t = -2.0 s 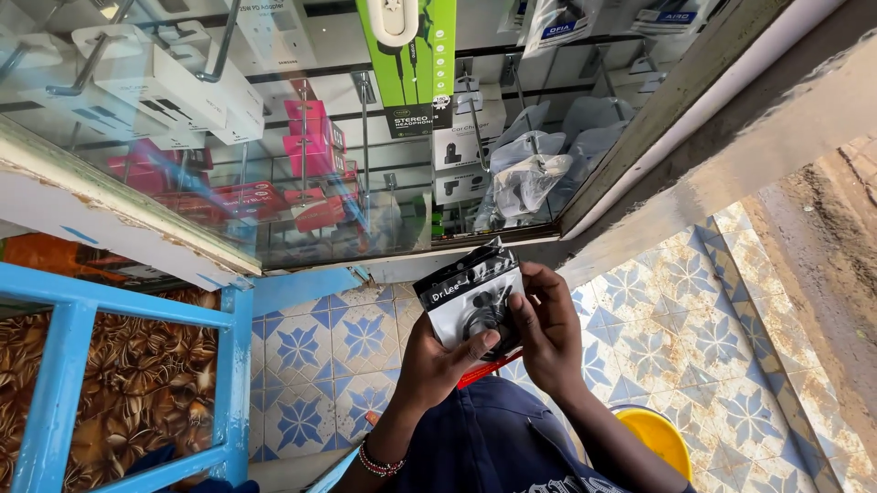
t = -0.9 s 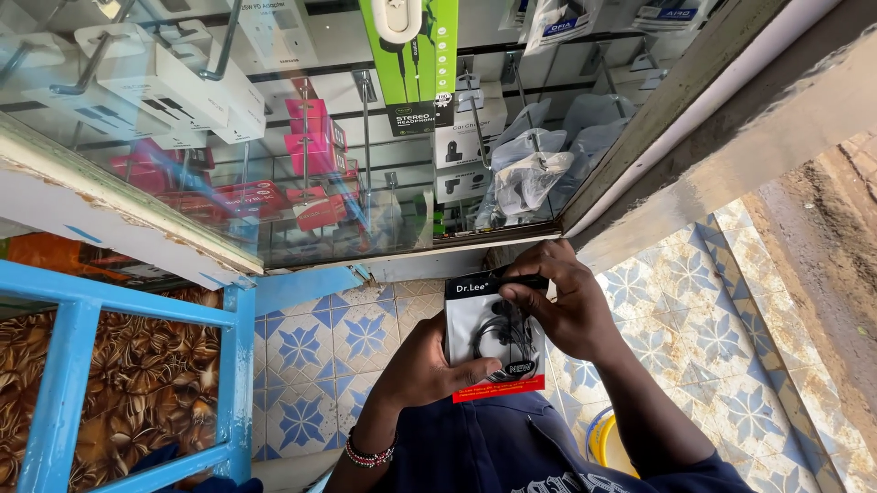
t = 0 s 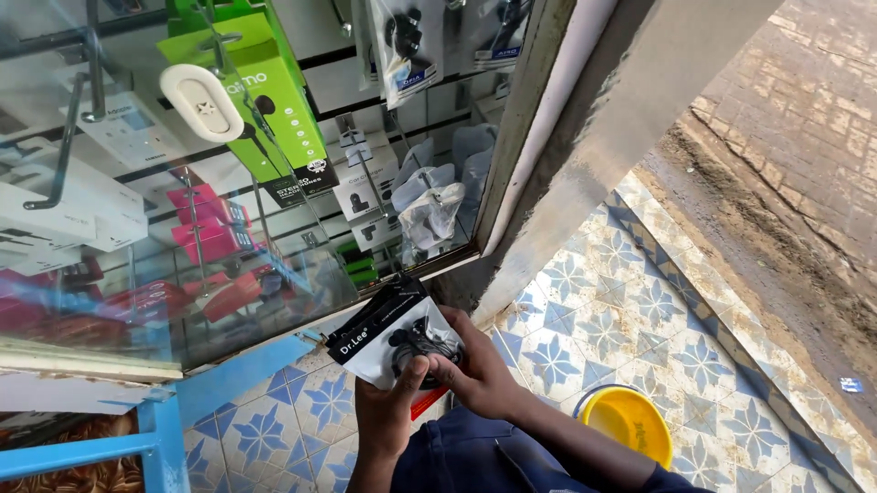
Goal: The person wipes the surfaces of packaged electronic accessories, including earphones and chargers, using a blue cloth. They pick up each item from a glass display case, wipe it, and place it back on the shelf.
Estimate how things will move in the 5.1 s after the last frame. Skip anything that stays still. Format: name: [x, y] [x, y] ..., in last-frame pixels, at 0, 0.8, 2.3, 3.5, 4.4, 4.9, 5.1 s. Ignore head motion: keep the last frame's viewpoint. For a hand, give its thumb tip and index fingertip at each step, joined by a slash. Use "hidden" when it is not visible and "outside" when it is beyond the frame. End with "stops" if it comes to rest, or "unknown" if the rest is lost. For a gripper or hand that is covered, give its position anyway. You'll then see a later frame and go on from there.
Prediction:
bunch of Dr.Lee earphone packets: [397, 342] [396, 337] [391, 134] [387, 135] [397, 142] [404, 208] [428, 251]
left hand: [420, 360]/[390, 321] [424, 351]/[396, 313] [401, 127]/[388, 126] [369, 132]/[372, 130] [385, 130]/[369, 119] [404, 200]/[401, 194] [434, 240]/[430, 240]
right hand: [431, 359]/[427, 314] [433, 360]/[424, 310] [440, 156]/[430, 163] [433, 153]/[424, 140] [435, 163]/[433, 102] [433, 216]/[443, 184] [458, 239]/[465, 214]

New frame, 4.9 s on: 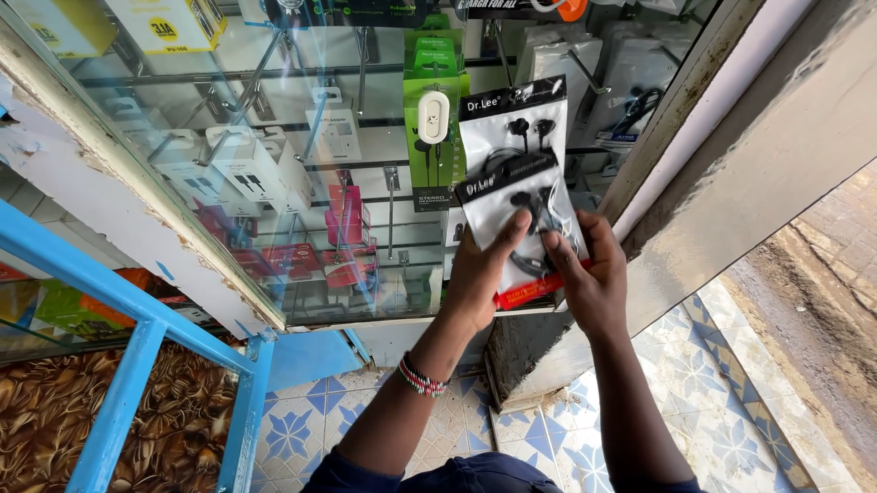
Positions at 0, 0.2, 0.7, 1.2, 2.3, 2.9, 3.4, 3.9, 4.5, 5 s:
bunch of Dr.Lee earphone packets: [523, 226] [533, 264] [536, 155] [533, 156] [512, 236] [534, 152] [533, 153] [527, 151] [525, 108] [518, 116]
left hand: [534, 212]/[522, 217] [548, 246]/[535, 259] [537, 164]/[521, 158] [536, 166]/[517, 161] [530, 229]/[509, 226] [532, 177]/[512, 171] [533, 173]/[521, 158] [524, 182]/[506, 172] [529, 350]/[543, 354] [379, 400]/[392, 389]
right hand: [544, 238]/[556, 218] [559, 262]/[568, 246] [576, 160]/[597, 128] [569, 165]/[593, 124] [539, 238]/[544, 227] [576, 163]/[577, 146] [574, 161]/[577, 128] [574, 175]/[603, 131] [470, 140]/[507, 112] [443, 193]/[477, 152]

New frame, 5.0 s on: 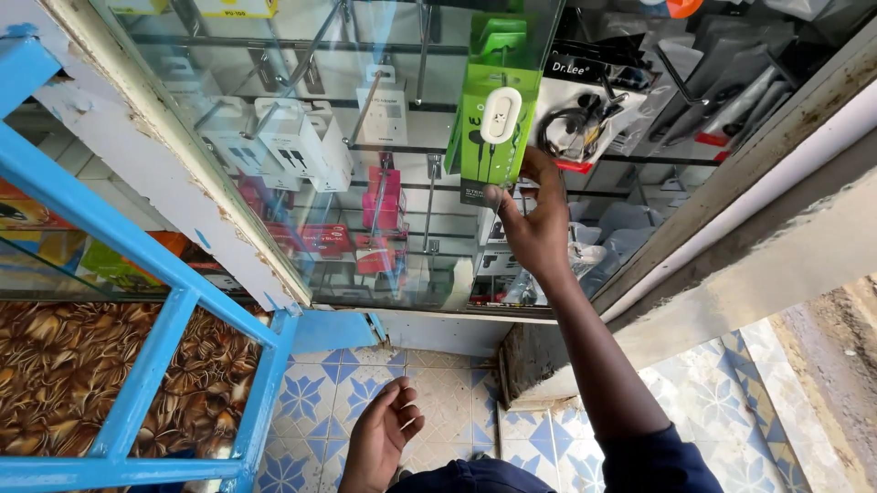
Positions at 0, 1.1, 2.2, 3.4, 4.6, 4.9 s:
lime green and black stereo headphone box: [493, 137] [270, 479] [273, 492] [331, 373] [300, 383] [288, 413]
blue cloth: hidden outside [326, 442] [360, 409] [378, 371] [381, 365]
left hand: [393, 387]/[406, 377] outside/[334, 411] outside/[317, 405] [304, 376]/[339, 331] [315, 425]/[331, 399] [279, 451]/[274, 383]
right hand: [488, 188]/[529, 146] [377, 426]/[365, 431] [391, 439]/[365, 404] [377, 471]/[375, 380] unknown

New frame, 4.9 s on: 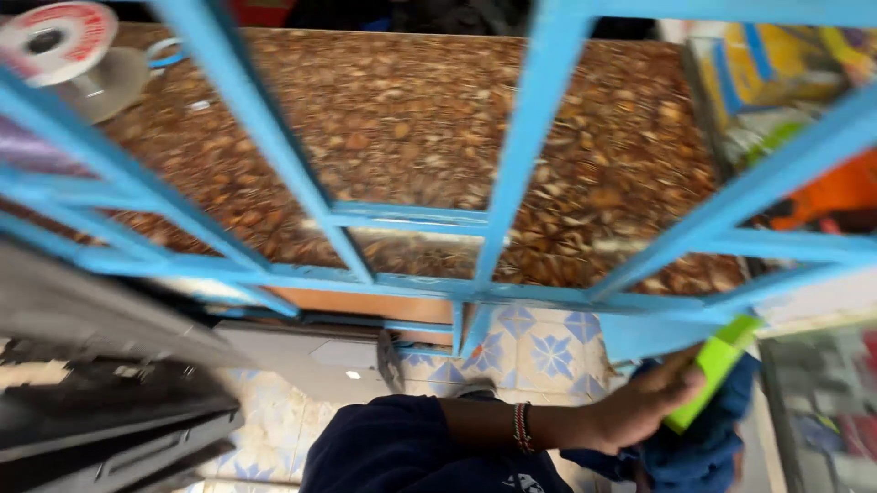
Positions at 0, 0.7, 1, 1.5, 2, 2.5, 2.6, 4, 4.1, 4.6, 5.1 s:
lime green and black stereo headphone box: [713, 370] [677, 276] [685, 239] [673, 249] stops
green and white earphone box: hidden outside outside outside outside outside outside [798, 482] [791, 487] outside [808, 483]
blue cloth: [699, 431] outside outside outside outside [698, 478] [696, 481] outside outside outside outside
left hand: [693, 376]/[722, 342] [707, 292]/[659, 270] [734, 278]/[660, 220] outside [694, 463]/[679, 456] [688, 435]/[678, 430] [690, 438]/[678, 432] outside outside outside [795, 446]/[809, 479]
right hand: [684, 425]/[680, 450] outside outside outside outside outside outside outside outside outside outside/[653, 485]

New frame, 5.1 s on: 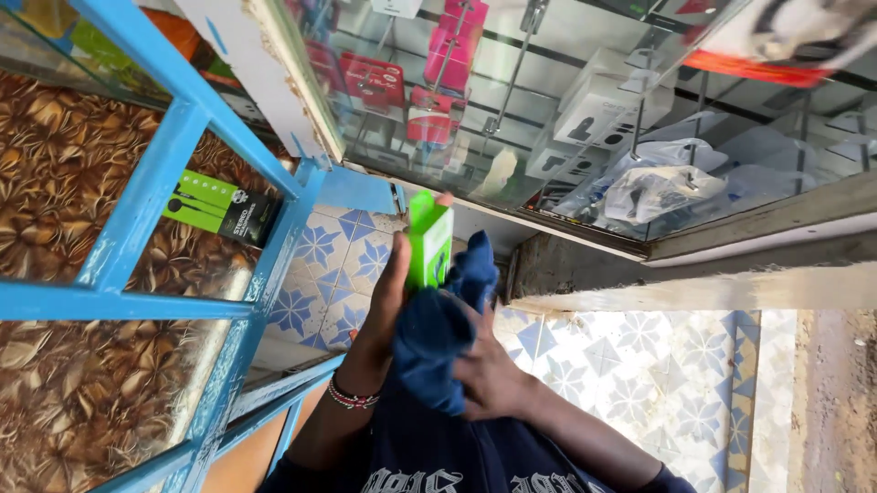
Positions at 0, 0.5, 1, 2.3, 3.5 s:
green and white earphone box: [429, 246] [393, 264] [399, 257] [384, 262] [240, 198]
blue cloth: [444, 329] [453, 316] [456, 319] [440, 285] [541, 321]
left hand: [401, 239]/[443, 215] [382, 276]/[392, 180] [408, 242]/[371, 194] [352, 264]/[352, 242] [561, 294]/[557, 221]
right hand: [447, 391]/[427, 346] [435, 363]/[426, 325] [443, 368]/[431, 334] [445, 330]/[445, 301] [547, 338]/[537, 327]

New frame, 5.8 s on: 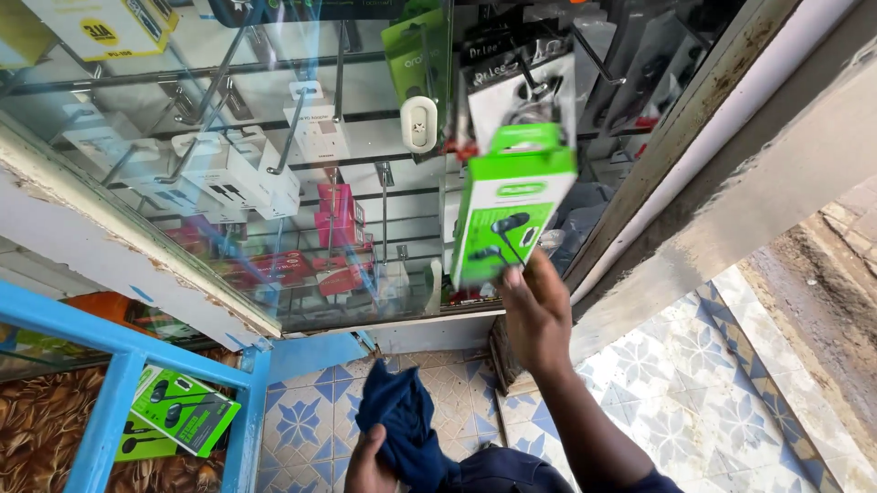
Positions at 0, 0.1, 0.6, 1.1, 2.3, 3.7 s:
green and white earphone box: [510, 212] [447, 296] [451, 431] [414, 392] [319, 410] [189, 456]
blue cloth: [401, 425] [390, 416] [458, 368] [449, 362] [411, 428] [428, 408]
left hand: [371, 428]/[386, 396] [355, 432]/[376, 356] [444, 418]/[435, 374] [433, 420]/[428, 364] [261, 404]/[317, 339] [227, 468]/[202, 455]
right hand: [510, 275]/[503, 234] [501, 333]/[484, 336] [463, 387]/[451, 363] [444, 414]/[433, 374] [446, 471]/[419, 446] [424, 402]/[433, 402]

